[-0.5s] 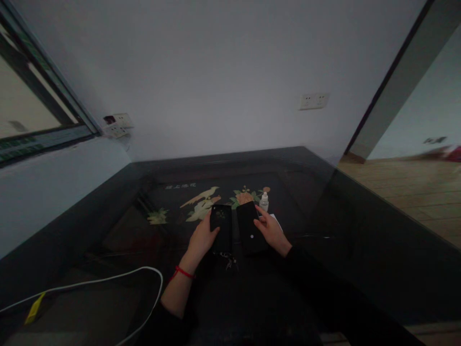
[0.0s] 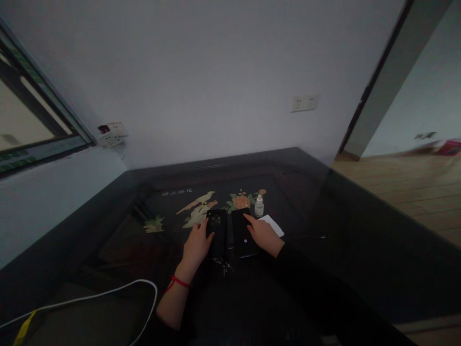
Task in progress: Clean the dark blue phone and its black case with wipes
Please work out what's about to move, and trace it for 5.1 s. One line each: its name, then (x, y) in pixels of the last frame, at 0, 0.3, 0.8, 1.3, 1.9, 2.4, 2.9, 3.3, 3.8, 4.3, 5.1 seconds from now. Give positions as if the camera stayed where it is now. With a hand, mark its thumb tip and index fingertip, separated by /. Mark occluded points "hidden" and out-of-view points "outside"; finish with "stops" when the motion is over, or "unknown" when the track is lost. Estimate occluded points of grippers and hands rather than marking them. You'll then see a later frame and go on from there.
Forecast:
white bottle cap: (259, 198) (259, 198) (259, 198) (259, 199) (259, 196) (259, 196) (260, 196) (260, 194) (267, 181) (272, 209) (261, 187)
left hand: (211, 232)/(207, 219) (210, 232)/(208, 221) (229, 216)/(231, 208) (262, 208)/(257, 205) stops
right hand: (249, 226)/(244, 215) (249, 226)/(244, 215) (254, 218)/(251, 212) (256, 200)/(260, 199) (257, 199)/(257, 197) (258, 197)/(257, 198) (258, 200)/(255, 193) (260, 193)/(258, 193) (268, 182)/(267, 181) (272, 206)/(273, 209) (261, 187)/(260, 187)

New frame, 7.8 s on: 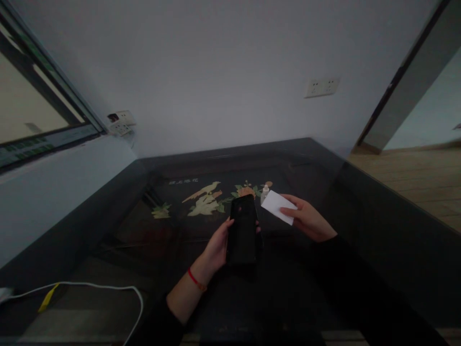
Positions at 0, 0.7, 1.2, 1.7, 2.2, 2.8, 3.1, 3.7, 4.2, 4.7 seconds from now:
black phone case: (242, 231) (261, 255) (261, 262) (260, 257) (258, 258) (257, 258) (257, 257) (256, 257) (255, 254) (252, 245)
white folded wipe: (279, 207) (279, 213) (270, 224) (262, 226) (263, 226) (262, 227) (262, 225) (264, 222) (256, 239) (250, 254)
left hand: (235, 219)/(250, 218) (254, 244)/(261, 231) (255, 246)/(257, 230) (253, 242)/(256, 230) (254, 241)/(259, 232) (252, 240)/(254, 231) (253, 240)/(255, 230) (250, 235)/(266, 237) (239, 227)/(256, 228) (234, 224)/(250, 222)
right hand: (278, 209)/(276, 198) (276, 216)/(273, 205) (271, 224)/(257, 213) (267, 233)/(251, 224) (269, 232)/(251, 225) (267, 233)/(251, 223) (267, 231)/(251, 221) (268, 230)/(252, 220) (260, 243)/(246, 235) (257, 253)/(242, 246)

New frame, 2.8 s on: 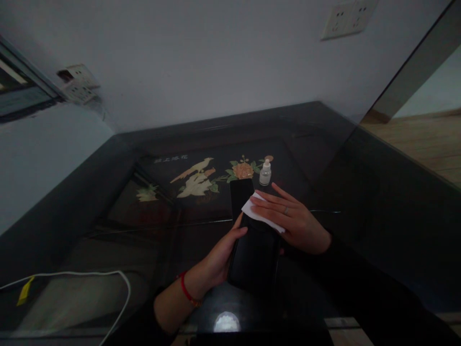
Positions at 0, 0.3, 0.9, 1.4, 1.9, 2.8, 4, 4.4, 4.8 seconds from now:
black phone case: (256, 246) (255, 245) (254, 245) (253, 241) (250, 231) (246, 227) (239, 219) (232, 215) (239, 220)
white folded wipe: (262, 212) (263, 210) (265, 206) (254, 227) (247, 244) (242, 250) (242, 267) (256, 252) (246, 264)
left hand: (250, 227)/(252, 213) (252, 228)/(253, 212) (247, 220)/(266, 221) (234, 212)/(255, 210) (228, 208)/(248, 204) (224, 205)/(245, 201) (214, 204)/(240, 197) (210, 202)/(232, 194) (217, 204)/(240, 198)
right hand: (269, 218)/(248, 209) (268, 216)/(248, 207) (269, 215)/(250, 205) (260, 231)/(243, 222) (255, 243)/(237, 234) (250, 252)/(231, 243) (247, 269)/(228, 257) (259, 259)/(244, 251) (253, 264)/(233, 253)

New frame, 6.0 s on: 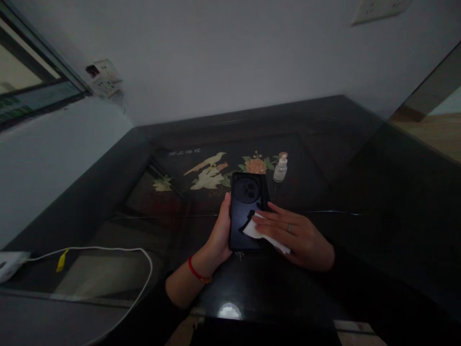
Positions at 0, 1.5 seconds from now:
black phone case: (246, 212) (260, 237)
white folded wipe: (264, 234) (281, 202)
left hand: (230, 195)/(252, 192) (252, 207)/(276, 219)
right hand: (269, 245)/(254, 234) (285, 210)/(270, 197)

